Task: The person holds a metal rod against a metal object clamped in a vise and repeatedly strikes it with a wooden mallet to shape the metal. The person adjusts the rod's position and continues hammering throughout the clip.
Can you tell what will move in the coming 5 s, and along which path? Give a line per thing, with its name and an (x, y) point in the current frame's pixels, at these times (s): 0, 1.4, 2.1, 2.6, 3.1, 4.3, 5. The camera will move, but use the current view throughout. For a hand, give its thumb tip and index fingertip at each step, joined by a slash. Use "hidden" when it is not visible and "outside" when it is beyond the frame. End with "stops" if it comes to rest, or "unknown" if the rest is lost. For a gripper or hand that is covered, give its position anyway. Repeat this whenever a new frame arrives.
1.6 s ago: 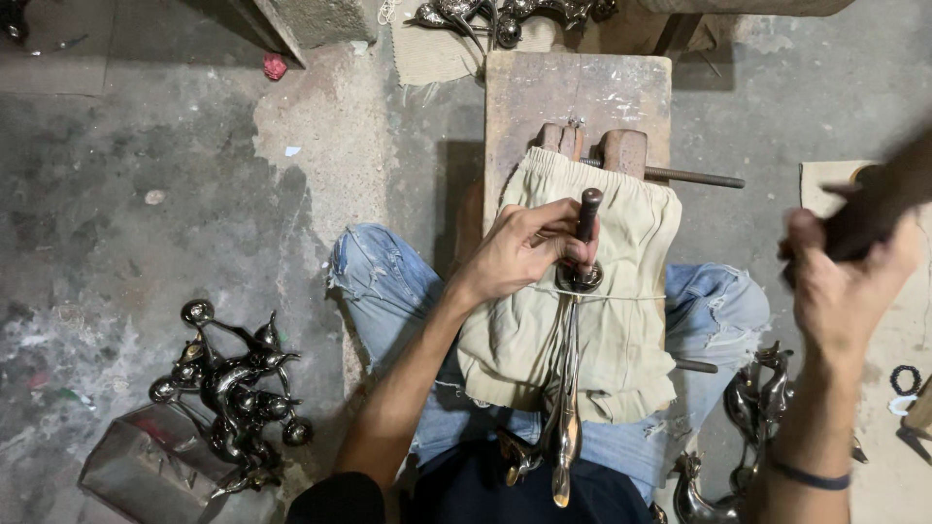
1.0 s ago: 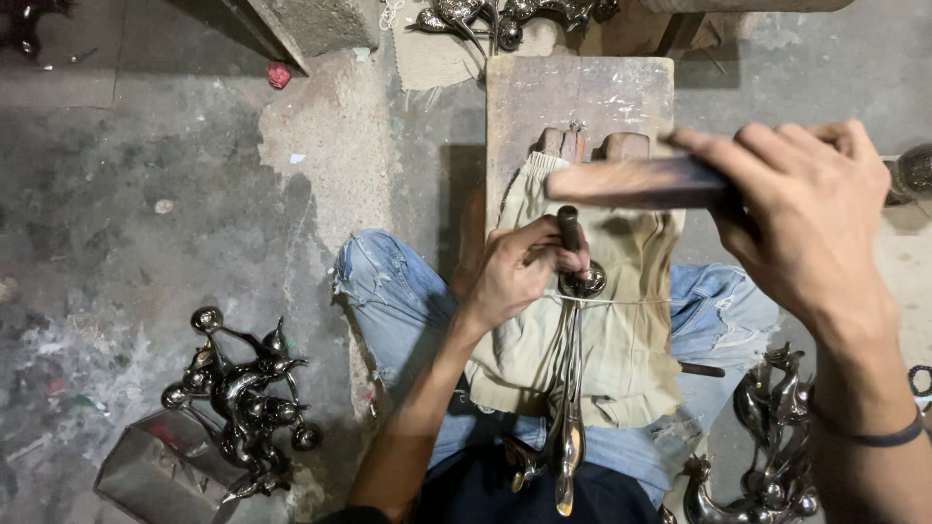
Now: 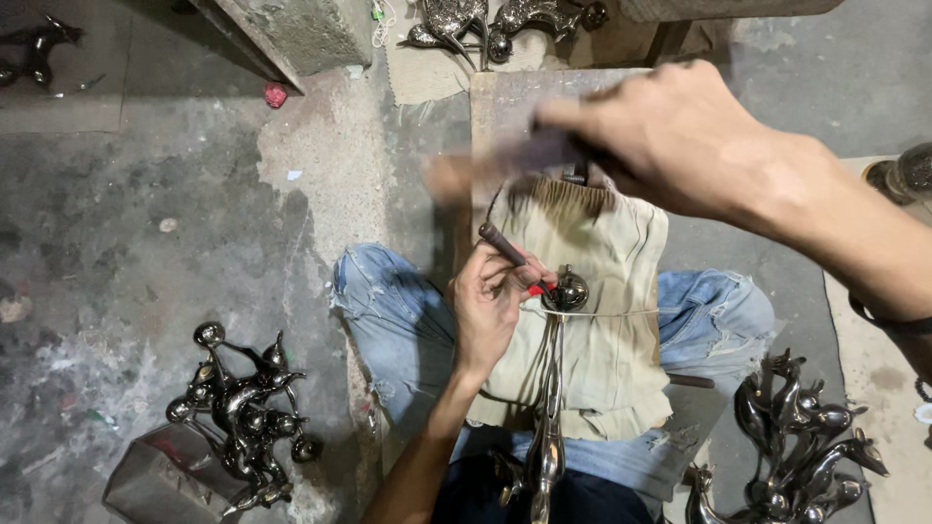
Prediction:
flat wooden mallet stick: (524, 157) (734, 199) (695, 220) (777, 194) (754, 170) (685, 223) (668, 169)
metal punch rod: (517, 259) (584, 247) (600, 241) (611, 247) (605, 242) (582, 246) (573, 240)
left hand: (529, 266)/(526, 263) (590, 262)/(588, 242) (606, 267)/(604, 241) (602, 267)/(622, 237) (602, 262)/(612, 231) (583, 267)/(586, 247) (580, 261)/(573, 237)
right hand: (615, 141)/(545, 123) (722, 239)/(760, 189) (713, 258)/(715, 196) (750, 247)/(793, 198) (712, 248)/(724, 185) (725, 259)/(711, 192) (717, 208)/(678, 140)

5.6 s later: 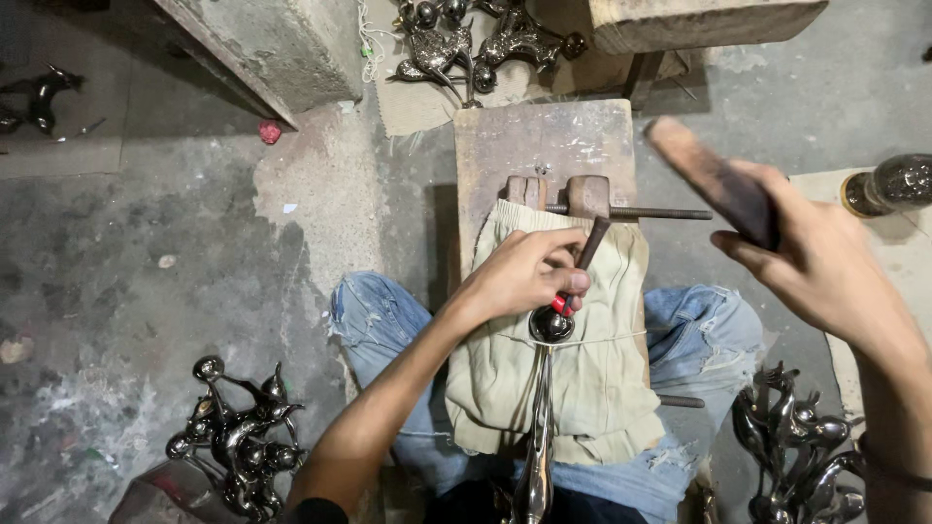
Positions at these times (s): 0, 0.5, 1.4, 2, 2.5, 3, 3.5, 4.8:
flat wooden mallet stick: (717, 182) (686, 220) (667, 138) (632, 188) (606, 168) (668, 178) (639, 211) (586, 173)
metal punch rod: (585, 259) (577, 259) (562, 269) (539, 270) (550, 263) (570, 264) (565, 263) (523, 273)
left hand: (584, 279)/(594, 259) (580, 281)/(587, 258) (556, 283)/(560, 273) (551, 281)/(541, 282) (556, 280)/(553, 273) (573, 279)/(581, 268) (557, 276)/(563, 263) (535, 278)/(528, 278)
right hand: (722, 247)/(724, 173) (701, 262)/(698, 200) (686, 210)/(676, 149) (678, 225)/(655, 156) (648, 200)/(608, 138) (686, 225)/(684, 155) (668, 233)/(647, 165) (625, 206)/(590, 140)

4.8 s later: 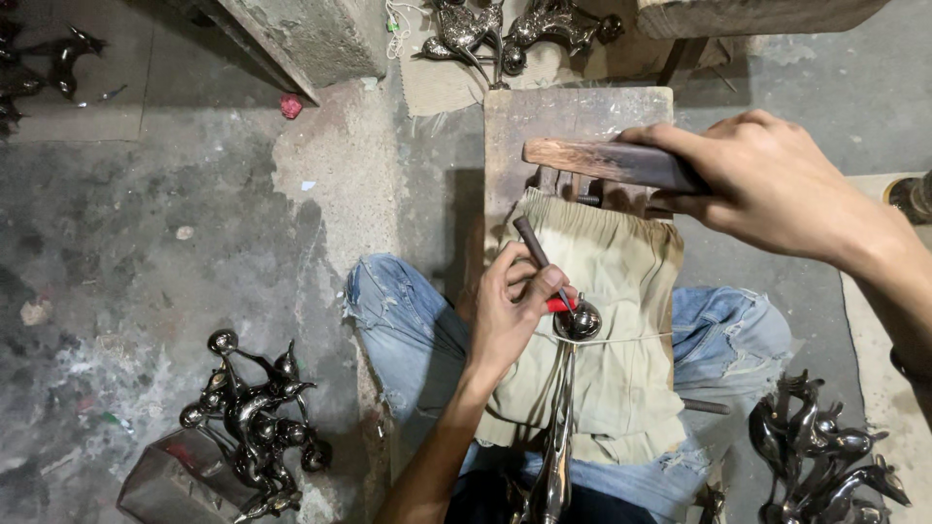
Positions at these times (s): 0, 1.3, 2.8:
flat wooden mallet stick: (619, 163) (651, 155) (589, 243)
metal punch rod: (545, 263) (565, 256) (533, 302)
left hand: (557, 269)/(549, 269) (574, 270)/(573, 266) (529, 316)/(539, 305)
right hand: (658, 200)/(626, 128) (687, 210)/(674, 138) (571, 306)/(616, 269)

